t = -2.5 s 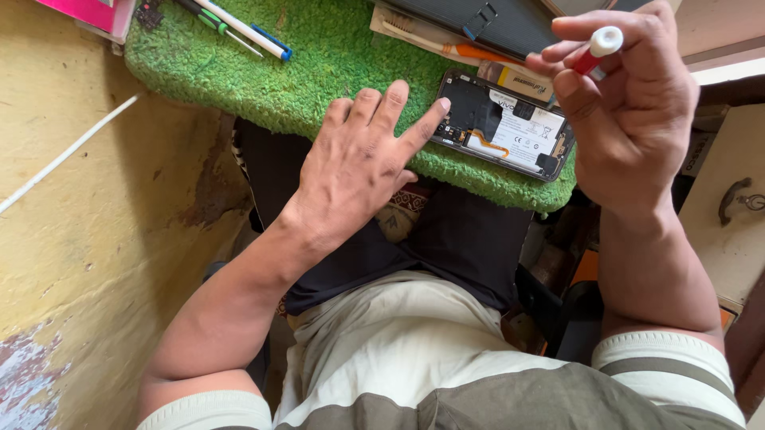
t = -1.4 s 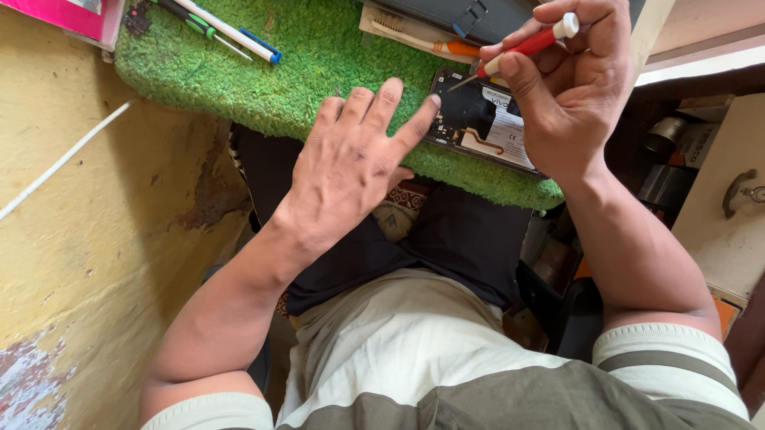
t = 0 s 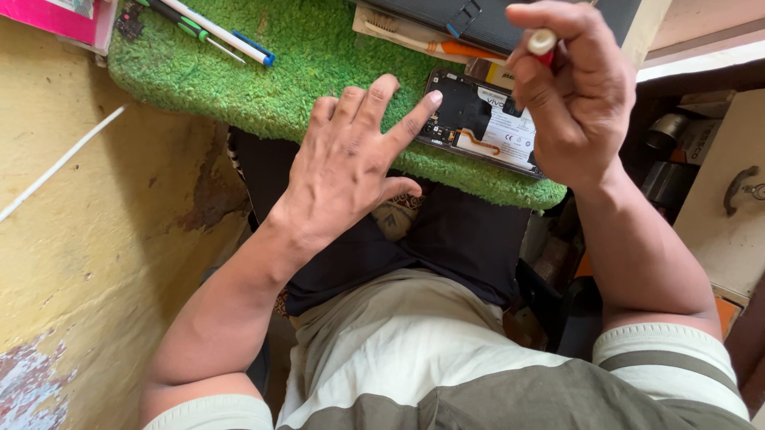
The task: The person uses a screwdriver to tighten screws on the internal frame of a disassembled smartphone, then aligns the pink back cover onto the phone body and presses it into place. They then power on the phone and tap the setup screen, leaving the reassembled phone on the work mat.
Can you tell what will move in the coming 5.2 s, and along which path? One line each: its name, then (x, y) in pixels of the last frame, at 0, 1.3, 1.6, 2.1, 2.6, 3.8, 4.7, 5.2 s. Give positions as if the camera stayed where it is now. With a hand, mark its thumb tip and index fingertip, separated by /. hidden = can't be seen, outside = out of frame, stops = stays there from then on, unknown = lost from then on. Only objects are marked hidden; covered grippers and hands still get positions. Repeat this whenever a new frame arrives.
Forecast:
red and white precision screwdriver: (539, 50) (496, 105) (479, 123) (468, 95) (488, 99) (483, 184) (608, 82) (539, 111)
left hand: (414, 192)/(435, 93) (418, 194)/(430, 95) (417, 193)/(428, 94) (418, 193)/(431, 94) (426, 195)/(430, 83) (434, 138)/(445, 130) (424, 121)/(437, 126) (425, 117)/(435, 124)
right hand: (520, 59)/(523, 24) (472, 108)/(472, 101) (477, 131)/(463, 123) (462, 99)/(462, 86) (477, 94)/(465, 80) (456, 135)/(461, 126) (584, 109)/(674, 22) (559, 120)/(609, 95)

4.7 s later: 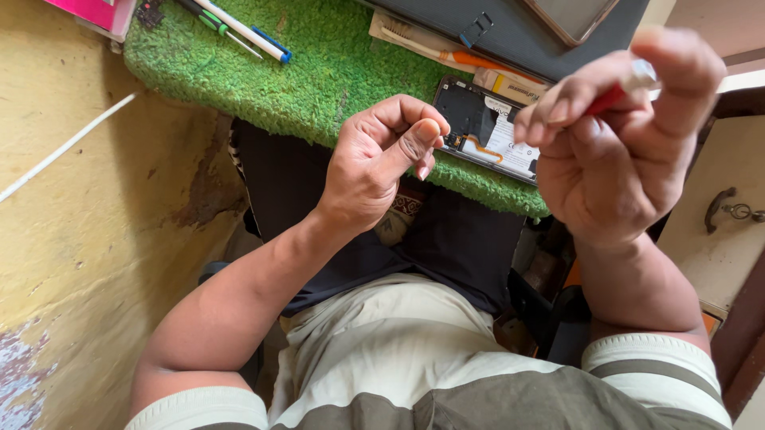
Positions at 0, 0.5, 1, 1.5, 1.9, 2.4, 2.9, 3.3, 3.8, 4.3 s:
red and white precision screwdriver: (607, 98) (542, 122) (540, 121) (532, 133) (543, 109) (536, 89) (517, 86) (519, 86) (517, 68) (517, 69)
left hand: (430, 126)/(441, 133) (430, 123)/(439, 131) (431, 124)/(439, 132) (437, 124)/(443, 128) (438, 121)/(449, 114) (426, 104)/(427, 107) (429, 121)/(429, 110) (433, 124)/(431, 106) (450, 152)/(436, 98) (448, 159)/(442, 95)
right hand: (584, 122)/(669, 46) (561, 131)/(608, 110) (558, 129)/(600, 106) (534, 138)/(603, 123) (553, 110)/(614, 87) (532, 86)/(583, 62) (503, 82)/(548, 66) (508, 85)/(553, 65) (534, 48)/(564, 26) (532, 46)/(559, 34)

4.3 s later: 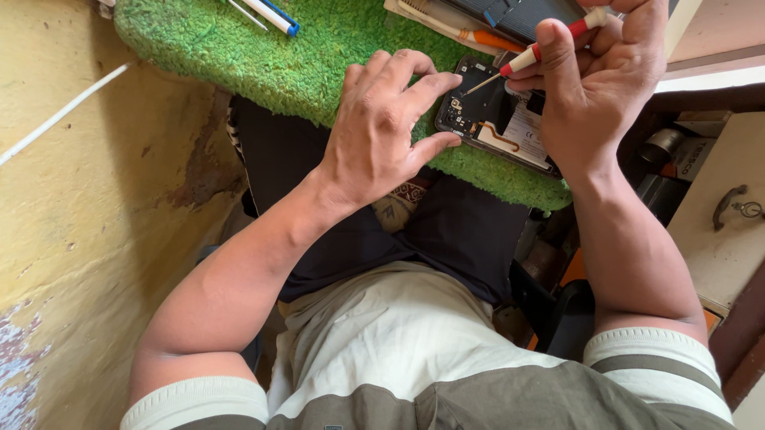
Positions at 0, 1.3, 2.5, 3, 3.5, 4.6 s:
red and white precision screwdriver: (535, 51) (536, 54) (536, 59) (533, 71) (534, 79) (527, 97)
left hand: (457, 145)/(455, 77) (460, 117)/(462, 93) (458, 110)/(450, 105) (457, 110)/(451, 108) (456, 107)/(449, 102) (452, 98)/(451, 93)
right hand: (554, 27)/(584, 15) (560, 33)/(582, 12) (556, 43)/(600, 13) (543, 53)/(589, 28) (529, 80)/(580, 43) (483, 95)/(490, 94)

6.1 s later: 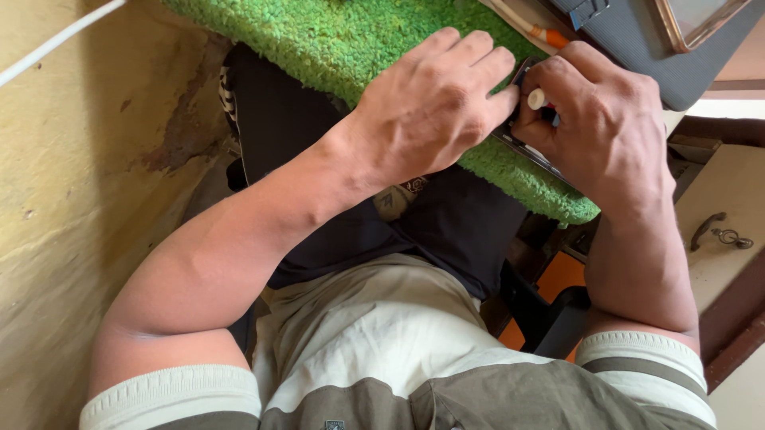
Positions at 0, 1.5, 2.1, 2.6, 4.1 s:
red and white precision screwdriver: (541, 104) (586, 69) (583, 68) (581, 72) (548, 82)
left hand: (491, 101)/(492, 93) (454, 98)/(474, 87) (455, 99)/(474, 89) (456, 97)/(474, 88) (458, 139)/(469, 93)
right hand: (518, 99)/(537, 94) (605, 64)/(630, 46) (600, 62)/(625, 41) (590, 69)/(624, 52) (531, 90)/(551, 61)

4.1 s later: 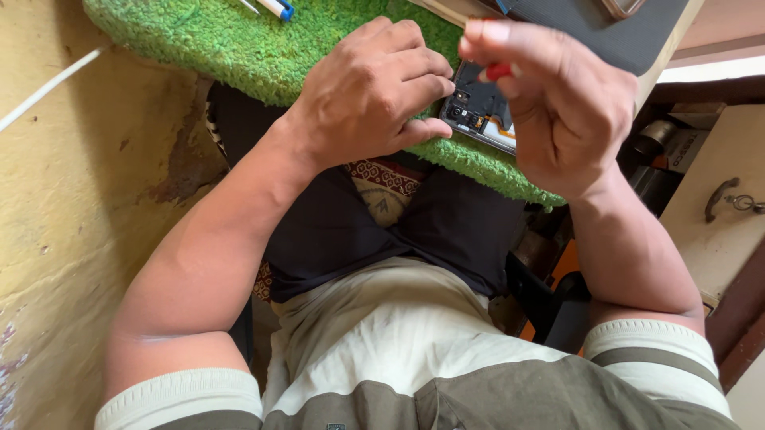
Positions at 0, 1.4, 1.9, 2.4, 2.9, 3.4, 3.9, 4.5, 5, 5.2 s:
red and white precision screwdriver: (497, 69) (488, 90) hidden hidden hidden (579, 37) (548, 54) stops

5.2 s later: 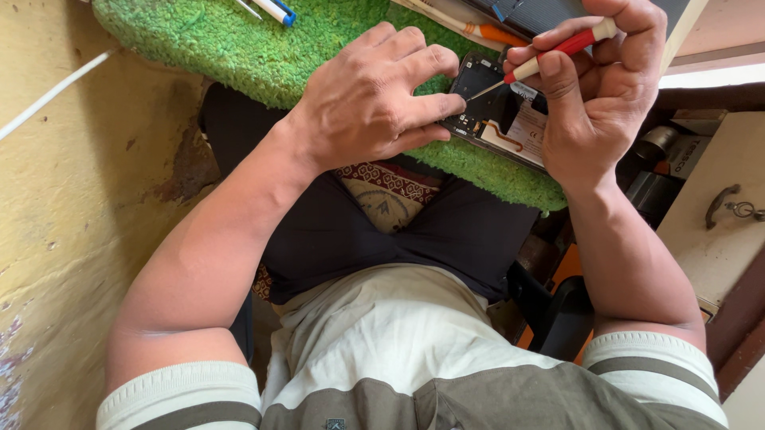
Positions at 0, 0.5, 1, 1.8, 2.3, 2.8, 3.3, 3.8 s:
red and white precision screwdriver: (545, 59) (546, 61) (518, 93) (493, 108) (486, 100) (482, 112) (493, 100) (479, 112)
left hand: (438, 139)/(449, 105) (437, 137)/(449, 107) (440, 141)/(447, 106) (439, 138)/(459, 56) (438, 146)/(460, 61) stops
right hand: (550, 50)/(589, 22) (550, 54)/(590, 26) (492, 93)/(536, 52) (483, 102)/(490, 72) (462, 120)/(475, 94) (479, 103)/(490, 80) (487, 90)/(497, 72) (479, 104)/(480, 87)

